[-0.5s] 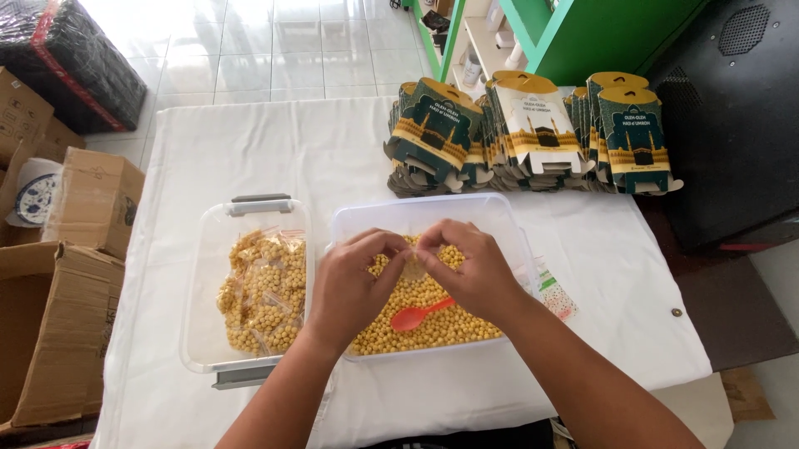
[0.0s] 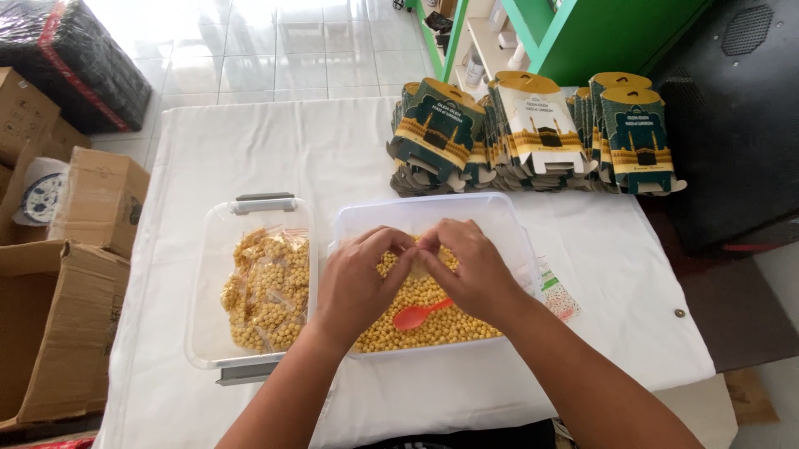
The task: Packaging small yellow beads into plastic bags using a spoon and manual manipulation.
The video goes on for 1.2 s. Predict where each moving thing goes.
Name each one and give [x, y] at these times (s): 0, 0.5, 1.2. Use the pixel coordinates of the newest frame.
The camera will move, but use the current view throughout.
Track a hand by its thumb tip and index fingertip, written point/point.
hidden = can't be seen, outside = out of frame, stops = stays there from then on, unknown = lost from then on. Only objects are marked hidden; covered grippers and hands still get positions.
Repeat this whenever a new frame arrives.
small clear plastic bag of yellow beads: [417, 263] [392, 255] hidden
left hand: [413, 253]/[411, 250] [377, 231]/[377, 229] [280, 370]/[276, 378]

